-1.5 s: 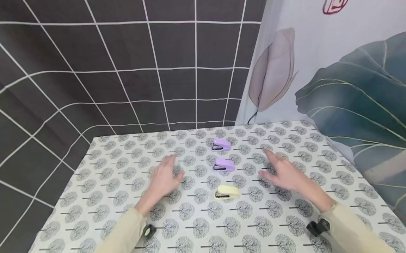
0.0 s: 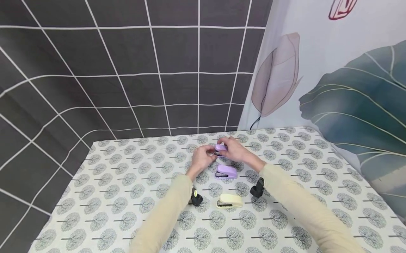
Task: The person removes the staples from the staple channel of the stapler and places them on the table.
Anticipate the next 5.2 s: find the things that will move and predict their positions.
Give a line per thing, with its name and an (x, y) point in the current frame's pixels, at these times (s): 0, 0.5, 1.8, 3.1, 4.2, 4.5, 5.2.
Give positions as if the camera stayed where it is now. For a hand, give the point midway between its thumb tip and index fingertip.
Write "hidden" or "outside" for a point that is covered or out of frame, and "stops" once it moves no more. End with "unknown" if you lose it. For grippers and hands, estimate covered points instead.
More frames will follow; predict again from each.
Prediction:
purple mini stapler: (220, 149) (219, 149) (230, 152) stops
right hand: (221, 150) (220, 149) (240, 142) (250, 136) (225, 154) stops

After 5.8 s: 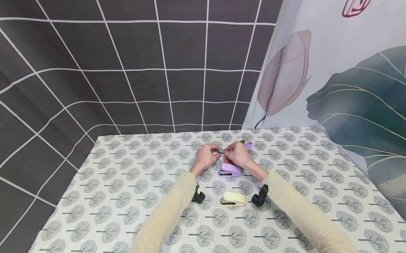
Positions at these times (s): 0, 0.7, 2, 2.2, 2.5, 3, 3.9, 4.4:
strip of metal staples: hidden (224, 151) (245, 140) (254, 137) (264, 140) (256, 150) (255, 152) hidden
right hand: (227, 154) (226, 153) (242, 141) (252, 138) (262, 139) (262, 150) (261, 153) (249, 159)

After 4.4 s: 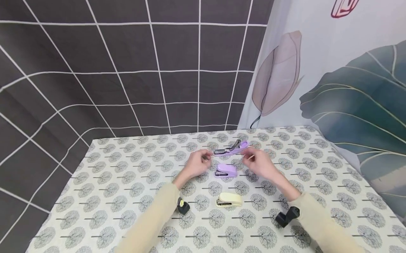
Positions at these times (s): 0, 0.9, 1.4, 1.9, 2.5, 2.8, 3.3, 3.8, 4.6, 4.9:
purple mini stapler: (226, 171) (220, 169) (227, 170) (231, 170) (234, 170) stops
left hand: (215, 160) (222, 175) stops
right hand: (245, 159) (221, 169) (233, 164) (241, 165) (248, 167) (250, 167) (250, 168) (255, 161) (228, 173) (226, 175)

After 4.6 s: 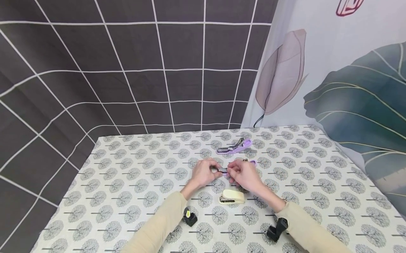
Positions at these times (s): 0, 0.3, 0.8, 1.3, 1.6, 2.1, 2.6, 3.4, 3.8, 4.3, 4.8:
strip of metal staples: hidden hidden hidden hidden hidden (227, 168) (230, 167) (247, 160) (255, 159) (266, 157) (271, 162)
right hand: (231, 171) (229, 173) (228, 173) (229, 173) (228, 173) (227, 170) (229, 169) (244, 162) (253, 160) (263, 158) (270, 162)

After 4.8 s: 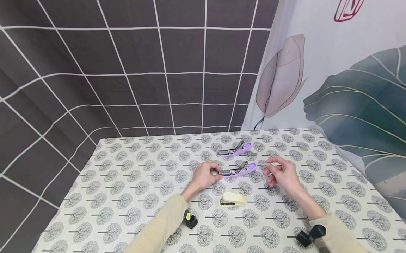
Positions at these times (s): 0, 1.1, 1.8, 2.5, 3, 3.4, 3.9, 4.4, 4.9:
strip of metal staples: (271, 164) (267, 172) hidden hidden hidden hidden hidden hidden hidden
left hand: (225, 175) (225, 175) (225, 175) (217, 175) (224, 199) (226, 203) stops
right hand: (270, 165) (268, 175) (272, 172) (248, 189) (234, 197) (233, 199) (230, 199) (231, 198) (239, 195)

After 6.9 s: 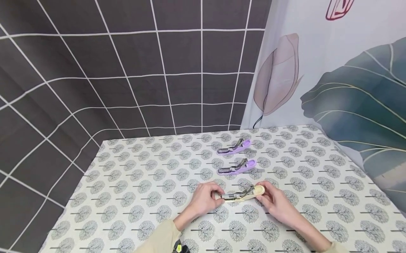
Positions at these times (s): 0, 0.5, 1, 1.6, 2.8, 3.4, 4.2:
strip of metal staples: hidden hidden hidden hidden (230, 194) (239, 190) (263, 182)
right hand: (259, 194) (253, 190) (234, 200) (230, 199) (228, 198) (236, 193) (260, 183)

